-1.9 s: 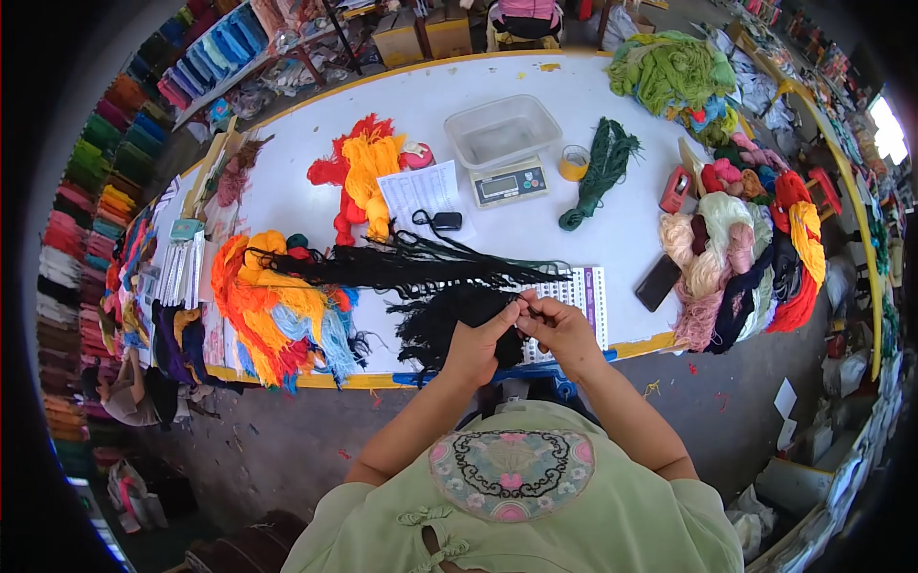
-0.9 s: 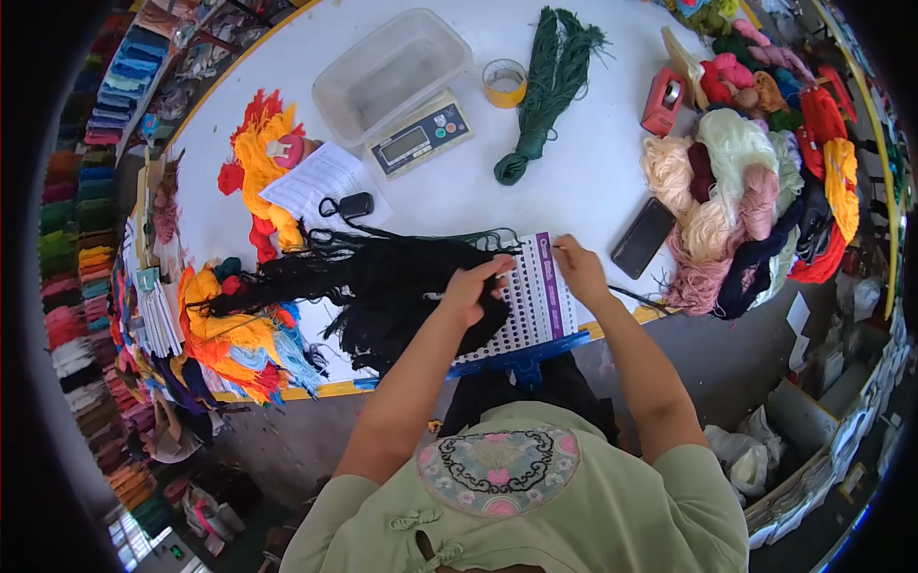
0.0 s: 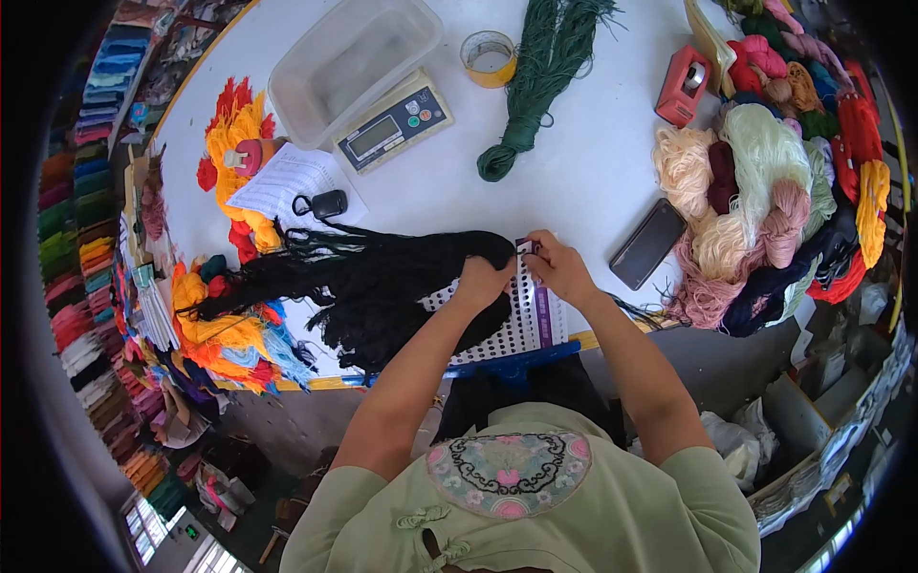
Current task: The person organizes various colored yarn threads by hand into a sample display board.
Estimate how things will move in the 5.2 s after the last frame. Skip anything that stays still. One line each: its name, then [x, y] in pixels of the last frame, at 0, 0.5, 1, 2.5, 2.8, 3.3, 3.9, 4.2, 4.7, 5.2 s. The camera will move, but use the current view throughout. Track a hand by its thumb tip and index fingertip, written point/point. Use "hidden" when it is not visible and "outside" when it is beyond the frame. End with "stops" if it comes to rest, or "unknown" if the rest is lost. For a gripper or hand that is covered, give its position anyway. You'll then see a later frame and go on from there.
black yarn skein: [409, 294] [411, 299] [394, 323] outside outside [717, 534] [799, 487] [775, 508] [721, 517] [708, 480]
black yarn strand: [610, 298] [528, 263] [479, 264] hidden hidden hidden hidden hidden hidden hidden
left hand: [512, 262]/[505, 278] [523, 277]/[530, 276] [415, 266]/[409, 284] outside outside [689, 541]/[701, 532] [812, 502]/[825, 495] [778, 520]/[785, 516] [774, 439]/[774, 433] [767, 456]/[765, 452]
right hand: [530, 259]/[530, 241] [531, 264]/[527, 242] [528, 250]/[531, 249] [530, 569]/[546, 567] [660, 561]/[678, 559] [714, 526]/[732, 519] [767, 496]/[766, 485] [771, 503]/[774, 499] [720, 519]/[719, 523] [697, 497]/[690, 495]

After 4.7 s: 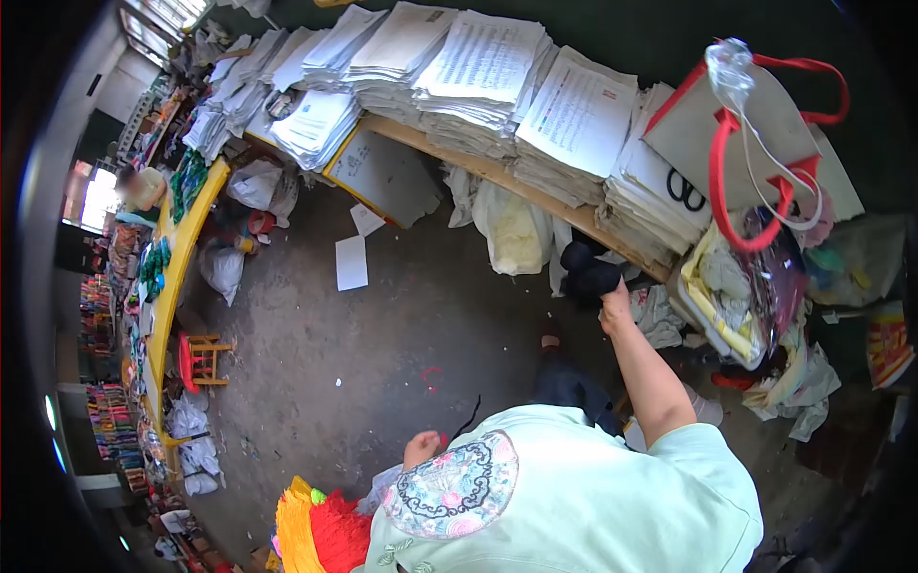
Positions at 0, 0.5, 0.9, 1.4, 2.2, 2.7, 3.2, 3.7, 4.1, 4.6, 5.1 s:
black yarn skein: [588, 274] [573, 280] [575, 259] [574, 253] [574, 253] [574, 253] hidden hidden hidden hidden hidden
white sack of pale yellow yarn: [512, 229] [512, 229] [512, 229] [509, 227] [489, 205] [492, 213] hidden hidden hidden hidden hidden
left hand: [436, 438]/[435, 435] [454, 410]/[456, 413] [440, 384]/[443, 386] [435, 397]/[439, 399] [445, 410]/[450, 410] [504, 445]/[508, 445] [582, 496]/[586, 491] [636, 572]/[638, 566] outside outside outside
right hand: [591, 286]/[599, 266] [605, 263]/[611, 267] [615, 221]/[619, 222] [536, 272]/[545, 270] [512, 196]/[524, 188] [540, 336]/[542, 322] [483, 391]/[483, 378] [494, 524]/[492, 514] [494, 541]/[491, 536] outside outside

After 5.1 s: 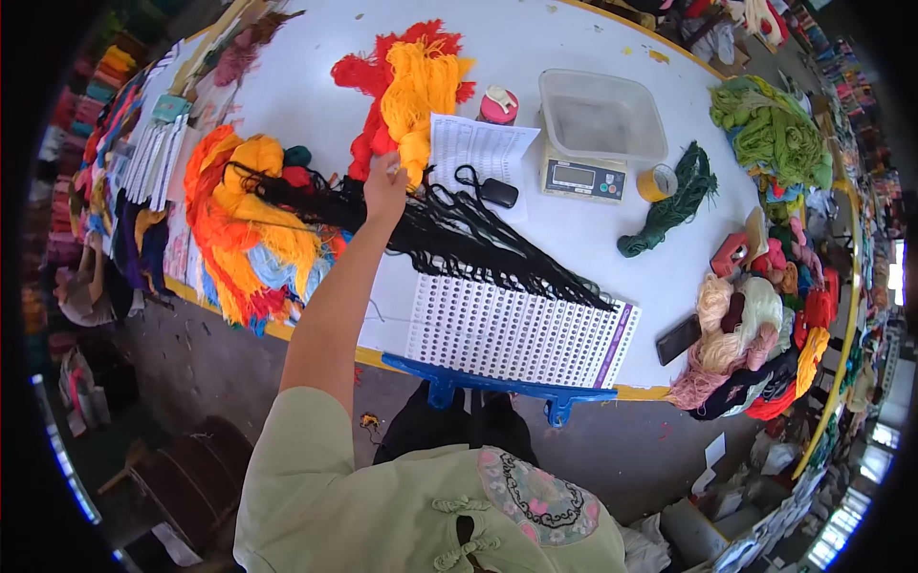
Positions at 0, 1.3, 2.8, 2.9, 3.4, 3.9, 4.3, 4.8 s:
red yarn skein: [373, 132] [373, 132] [381, 119] [378, 123] [294, 67] [216, 281] [331, 410] [335, 438]
bottle with pink lid: [496, 109] [506, 76] stops
left hand: [403, 171]/[395, 158] [520, 86]/[502, 58] [386, 154]/[372, 143] [375, 152]/[363, 144] [248, 78]/[244, 72] [153, 317]/[191, 255] [273, 394]/[306, 375] [304, 446]/[303, 423]
right hand: [571, 474]/[567, 476] [543, 440]/[540, 442] [564, 409]/[560, 416] [565, 409]/[561, 415] [551, 408]/[550, 414] [535, 391]/[534, 390] [480, 302]/[483, 290] [341, 406]/[338, 401]

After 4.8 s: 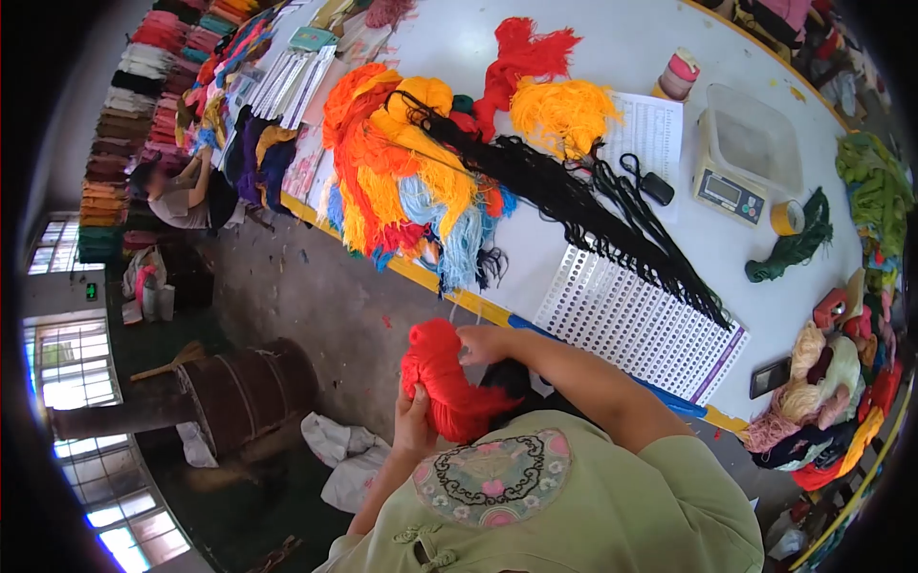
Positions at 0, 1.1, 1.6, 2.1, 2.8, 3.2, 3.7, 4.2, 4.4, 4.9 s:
red yarn skein: [448, 384] [371, 397] [337, 429] [277, 381] [294, 364] [288, 362] [281, 359] [286, 366] [288, 369] [293, 368]
left hand: [420, 384]/[423, 360] [335, 379]/[346, 333] [369, 406]/[374, 381] [262, 445]/[298, 447] [311, 364]/[362, 346] [299, 351]/[334, 348] [297, 354]/[319, 350] [303, 365]/[323, 355] [309, 369]/[323, 358] [313, 364]/[330, 354]
right hand: [459, 355]/[456, 349] [489, 392]/[490, 373] [381, 413]/[377, 349] [321, 297]/[327, 256] [345, 379]/[346, 371] [334, 377]/[337, 374] [320, 377]/[324, 373] [317, 387]/[323, 382] [321, 389]/[326, 385] [333, 391]/[335, 382]

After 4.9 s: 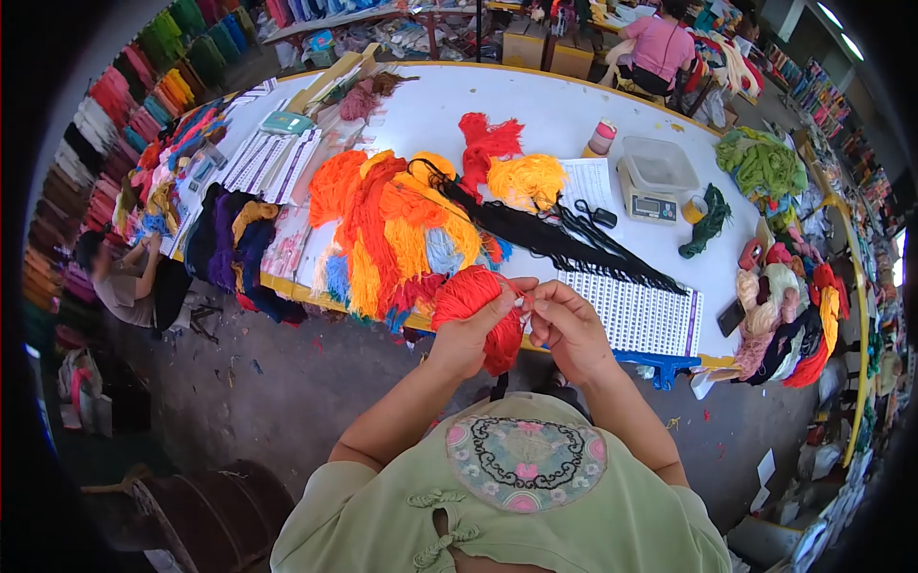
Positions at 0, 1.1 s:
red yarn skein: [478, 312] [473, 256]
left hand: [507, 295]/[518, 284] [484, 241]/[495, 241]
right hand: [538, 304]/[532, 302] [712, 307]/[711, 301]

